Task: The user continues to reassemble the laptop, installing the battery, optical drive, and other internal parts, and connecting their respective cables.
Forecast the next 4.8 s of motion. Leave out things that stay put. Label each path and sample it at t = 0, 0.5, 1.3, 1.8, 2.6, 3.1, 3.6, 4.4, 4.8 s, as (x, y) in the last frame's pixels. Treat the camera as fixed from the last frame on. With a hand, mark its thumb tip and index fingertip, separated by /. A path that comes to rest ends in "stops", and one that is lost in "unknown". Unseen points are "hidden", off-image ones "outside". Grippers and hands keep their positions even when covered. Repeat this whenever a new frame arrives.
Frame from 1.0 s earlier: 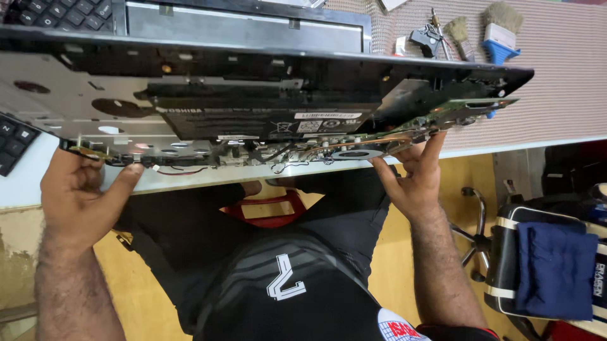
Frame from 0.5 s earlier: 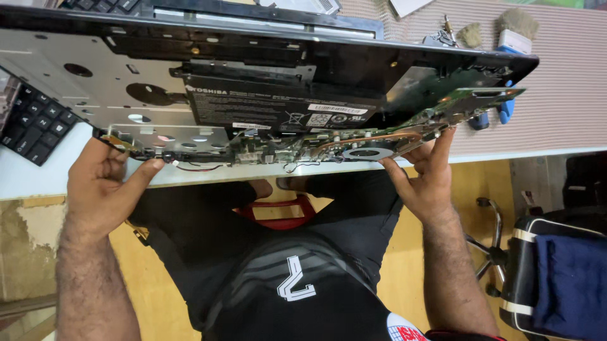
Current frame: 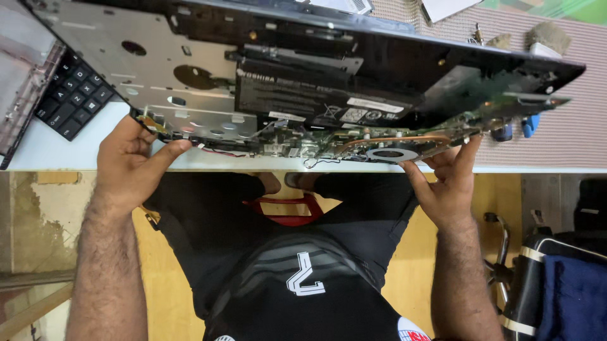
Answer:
open laptop chassis: (299, 83) (302, 78) (306, 69) (310, 70) (312, 89) (305, 84) (296, 86) (299, 93) (297, 96)
green motherboard with cooling fan: (394, 142) (396, 139) (391, 134) (394, 135) (415, 150) (415, 151) (412, 155) stops
left hand: (187, 148)/(174, 123) (190, 149)/(177, 120) (188, 156)/(172, 111) (178, 155)/(173, 118) (185, 152)/(177, 121) (186, 149)/(177, 121) (185, 153)/(173, 128) (184, 155)/(173, 133) (187, 153)/(175, 128)
right hand: (409, 173)/(478, 143) (408, 171)/(480, 136) (409, 170)/(474, 133) (411, 170)/(475, 137) (411, 170)/(465, 149) (410, 171)/(442, 154) (408, 171)/(428, 156) (411, 173)/(429, 155) (408, 172)/(425, 158)

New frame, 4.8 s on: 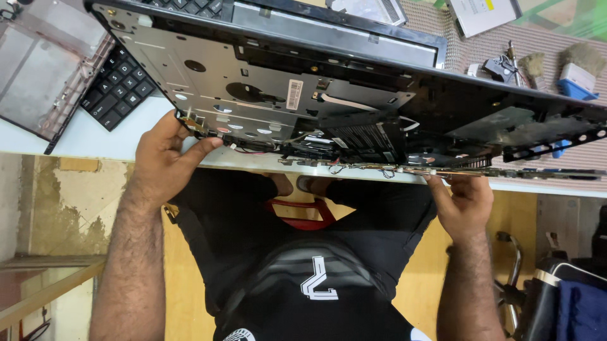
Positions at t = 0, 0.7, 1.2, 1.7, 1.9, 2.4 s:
open laptop chassis: (327, 102) (334, 82) (333, 80) (332, 85) (330, 90) (324, 103)
green motherboard with cooling fan: (434, 170) (430, 157) (429, 157) (430, 161) (431, 162) (432, 172)
left hand: (218, 150)/(209, 126) (220, 149)/(211, 123) (204, 145)/(203, 124) (219, 154)/(211, 124) (220, 150)/(213, 122) (222, 148)/(213, 124)

